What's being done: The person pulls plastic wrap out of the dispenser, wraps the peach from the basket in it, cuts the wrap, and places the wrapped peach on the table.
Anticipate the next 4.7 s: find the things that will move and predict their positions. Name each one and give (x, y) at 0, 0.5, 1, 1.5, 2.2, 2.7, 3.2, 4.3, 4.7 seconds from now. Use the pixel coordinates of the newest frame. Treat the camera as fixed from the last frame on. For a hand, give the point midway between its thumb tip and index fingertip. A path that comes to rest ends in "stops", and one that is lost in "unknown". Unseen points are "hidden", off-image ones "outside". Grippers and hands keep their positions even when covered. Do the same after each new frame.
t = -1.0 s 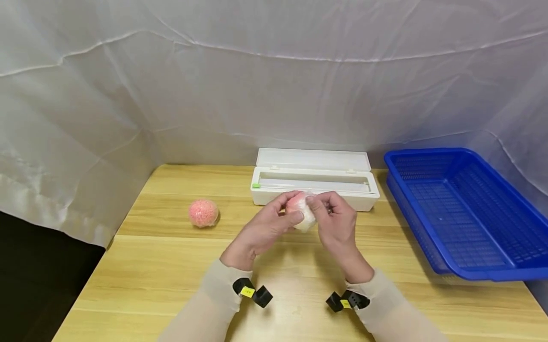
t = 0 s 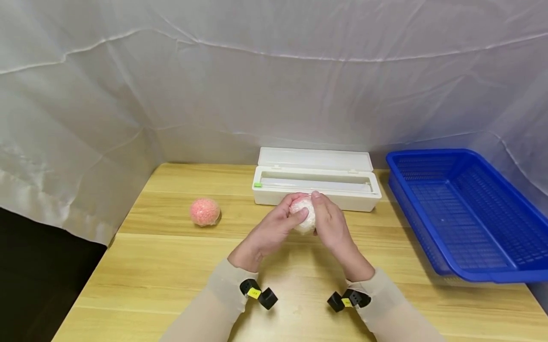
plastic-wrapped pink and cream peach: (302, 215) (302, 218) (301, 220) (304, 219) (301, 219) (306, 221) (299, 218) (296, 208) (289, 205)
left hand: (310, 203) (307, 203) (301, 201) (305, 199) (299, 199) (306, 196) (302, 198) (294, 191) (287, 189)
right hand: (312, 198) (313, 201) (312, 208) (307, 195) (305, 196) (310, 197) (300, 198) (302, 203) (297, 207)

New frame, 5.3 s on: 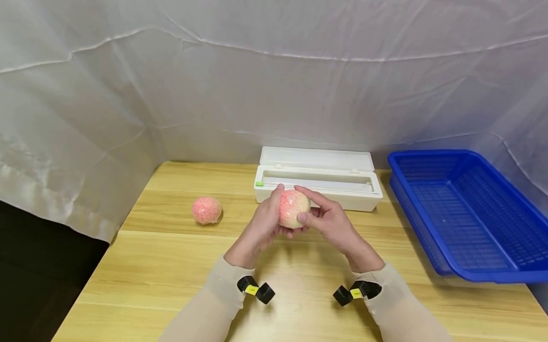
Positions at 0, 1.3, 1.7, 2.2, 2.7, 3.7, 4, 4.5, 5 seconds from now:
plastic-wrapped pink and cream peach: (294, 209) (298, 203) (301, 199) (305, 199) (303, 201) (305, 197) (304, 207) (304, 222) (302, 222)
left hand: (294, 194) (293, 187) (294, 188) (299, 194) (306, 200) (293, 188) (302, 203) (303, 222) (299, 220)
right hand: (298, 201) (308, 194) (305, 195) (310, 191) (303, 195) (313, 189) (302, 209) (309, 222) (308, 223)

